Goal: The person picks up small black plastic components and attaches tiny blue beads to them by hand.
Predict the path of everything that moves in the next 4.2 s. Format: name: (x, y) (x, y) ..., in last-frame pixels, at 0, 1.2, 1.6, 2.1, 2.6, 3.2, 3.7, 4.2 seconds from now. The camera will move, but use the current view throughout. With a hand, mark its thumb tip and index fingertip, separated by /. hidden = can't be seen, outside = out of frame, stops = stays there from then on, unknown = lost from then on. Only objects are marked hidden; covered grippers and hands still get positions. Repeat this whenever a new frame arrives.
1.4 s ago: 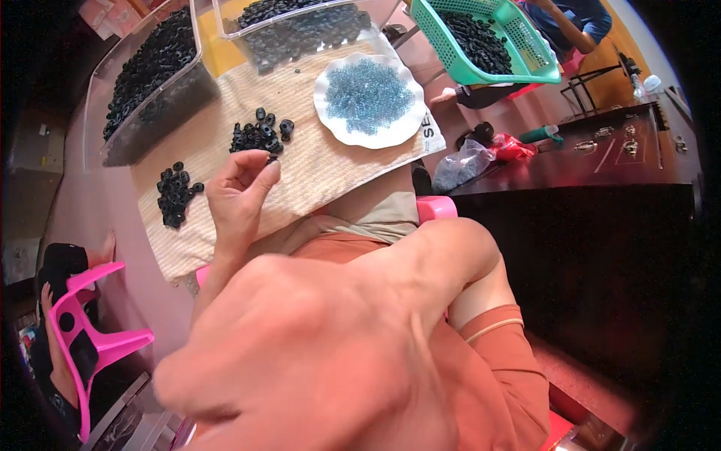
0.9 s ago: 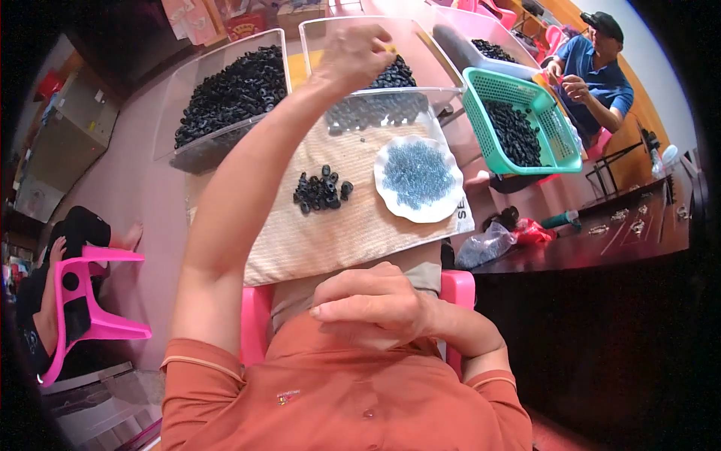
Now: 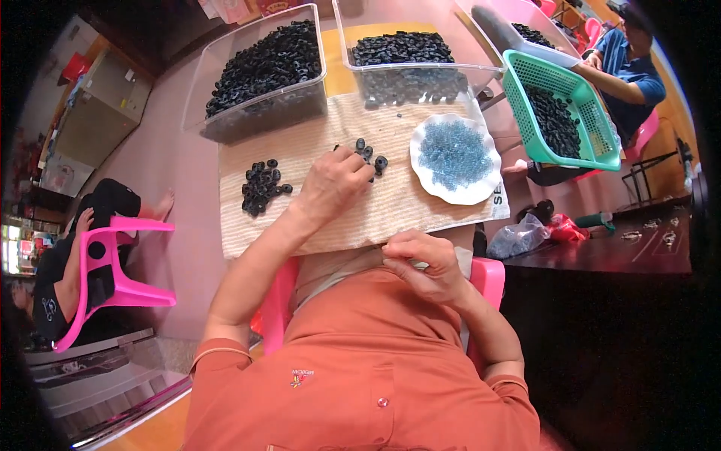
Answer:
small black plastic component: hidden hidden (377, 206) (377, 205) (376, 206) (380, 205) (400, 205) (408, 207)
left hand: (363, 183)/(367, 171) (357, 187)/(359, 185) (369, 210)/(367, 209) (372, 209)/(368, 206) (373, 211)/(370, 204) (376, 213)/(375, 205) (399, 210)/(400, 203) (406, 211)/(409, 203)
right hand: (389, 262)/(387, 252) (463, 213)/(464, 202) (471, 191)/(469, 181) (468, 186)/(469, 180) (471, 185)/(470, 181) (472, 188)/(475, 183) (468, 188)/(470, 184) (458, 194)/(459, 186)

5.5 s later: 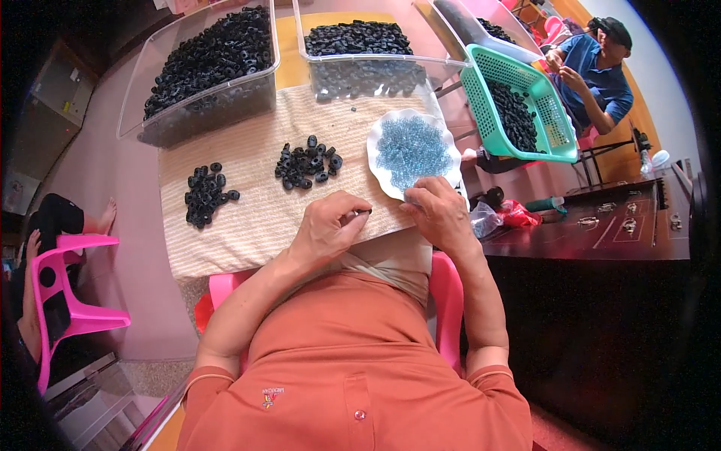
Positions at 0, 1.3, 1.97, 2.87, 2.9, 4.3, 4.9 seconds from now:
small black plastic component: (365, 212) (358, 203) (355, 200) (356, 202) (357, 203) (360, 209) (336, 204)
left hand: (362, 216)/(365, 208) (357, 211)/(354, 200) (356, 208)/(358, 191) (358, 210)/(356, 199) (358, 211)/(356, 200) (359, 216)/(354, 206) (340, 209)/(333, 204)
right hand: (407, 208)/(411, 195) (421, 180)/(423, 174) (419, 178)/(421, 172) (418, 173)/(418, 169) (415, 175)/(416, 171) (367, 214)/(361, 200) (335, 158)/(335, 145)

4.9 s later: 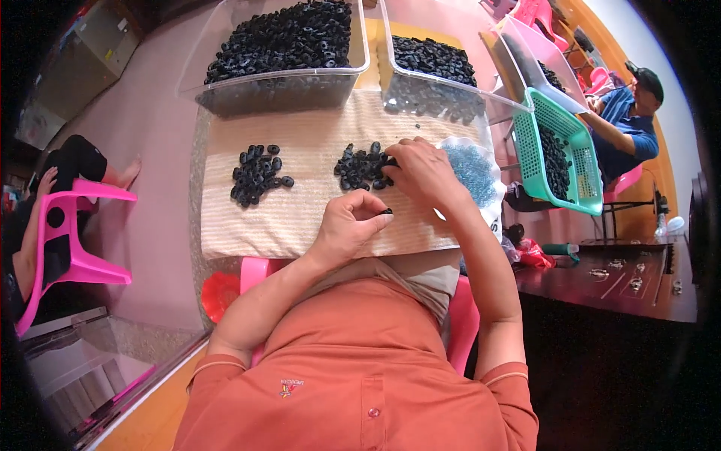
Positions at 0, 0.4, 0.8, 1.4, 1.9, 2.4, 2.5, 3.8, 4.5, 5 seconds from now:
small black plastic cap: hidden hidden hidden hidden (400, 199) hidden hidden (397, 214) (394, 215) (395, 222)
right hand: (392, 168)/(393, 155) (393, 171)/(394, 162) (398, 167)/(398, 158) (401, 185)/(395, 180) (401, 203)/(402, 195) (403, 207)/(400, 198) (403, 209)/(400, 199) (396, 219)/(399, 212) (396, 221)/(400, 216) (396, 227)/(400, 222)

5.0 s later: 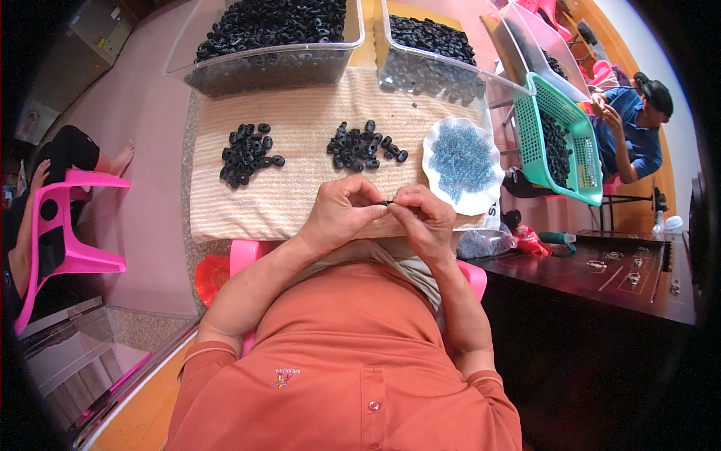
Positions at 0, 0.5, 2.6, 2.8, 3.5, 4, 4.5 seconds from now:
left hand: (383, 209)/(379, 201) (379, 208)/(370, 202) (436, 87)/(436, 75) (352, 147)/(353, 134) (365, 169)/(364, 169) (380, 195)/(387, 192) (386, 205)/(392, 199)
right hand: (391, 208)/(396, 203) (388, 201)/(389, 199) (403, 205)/(411, 196) (399, 205)/(405, 199) (402, 214)/(407, 207) (452, 215)/(460, 201) (451, 215)/(456, 208)

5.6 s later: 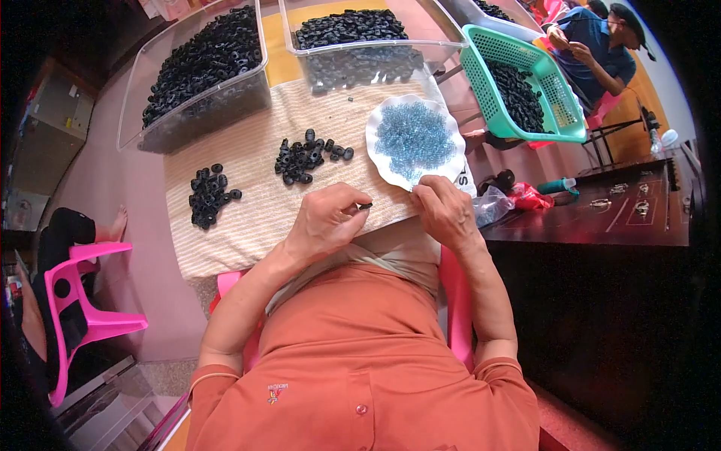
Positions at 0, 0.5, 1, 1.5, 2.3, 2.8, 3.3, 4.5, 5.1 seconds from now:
small black plastic component: (365, 206) (367, 207) (369, 206) (373, 206) (379, 212) (371, 217) (366, 218) (354, 214) (351, 211)
tiny blue bead: hidden hidden (431, 169) (431, 172) (383, 203) hidden hidden hidden hidden
left hand: (363, 212)/(366, 201) (365, 213)/(368, 202) (368, 212)/(370, 203) (375, 213)/(375, 204) (377, 221)/(376, 204) (371, 224)/(369, 211) (366, 225)/(365, 213) (353, 220)/(351, 211) (351, 217)/(350, 209)
right hand: (420, 197)/(420, 191) (420, 186)/(426, 181) (432, 175)/(435, 169) (431, 177)/(431, 170) (388, 215)/(389, 213) (397, 210)/(396, 197) (419, 184)/(419, 177) (350, 156)/(351, 156) (361, 178)/(352, 167)

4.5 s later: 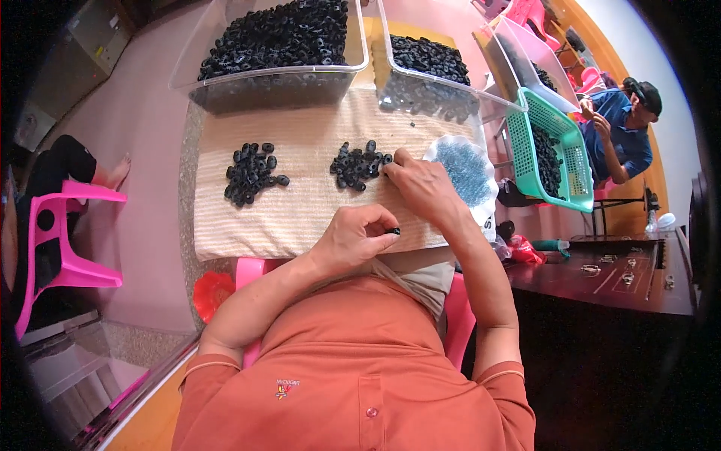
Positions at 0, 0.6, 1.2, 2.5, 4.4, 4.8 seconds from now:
small black plastic cap: hidden (400, 193) (404, 215) (392, 220) hidden hidden
left hand: (392, 236)/(391, 227) (389, 233)/(389, 225) (387, 232)/(386, 223) (386, 228)/(385, 214) (385, 234)/(380, 220) (430, 112)/(419, 101)
right hand: (398, 176)/(398, 176) (404, 199)/(401, 187) (402, 219)/(404, 211) (393, 228)/(396, 217) (386, 242)/(385, 230) (399, 232)/(412, 215)

